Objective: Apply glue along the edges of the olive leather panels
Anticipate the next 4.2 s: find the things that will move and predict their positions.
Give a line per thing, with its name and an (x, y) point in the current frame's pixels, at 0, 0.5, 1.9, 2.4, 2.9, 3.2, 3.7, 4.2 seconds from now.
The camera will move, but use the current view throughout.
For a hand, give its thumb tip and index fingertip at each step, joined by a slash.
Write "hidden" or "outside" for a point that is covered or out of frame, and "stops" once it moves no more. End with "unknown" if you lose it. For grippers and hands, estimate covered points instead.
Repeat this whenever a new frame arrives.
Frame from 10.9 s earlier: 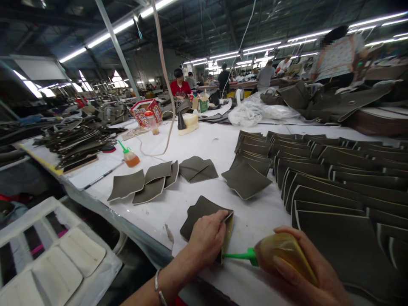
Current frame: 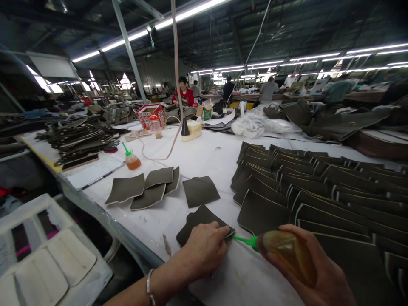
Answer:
amber glue bottle with green nozzle: (286, 252) (288, 248) hidden hidden (280, 283) (281, 272) (288, 256) hidden
left hand: (221, 241)/(228, 240) (221, 240)/(230, 239) (223, 240)/(230, 229) stops

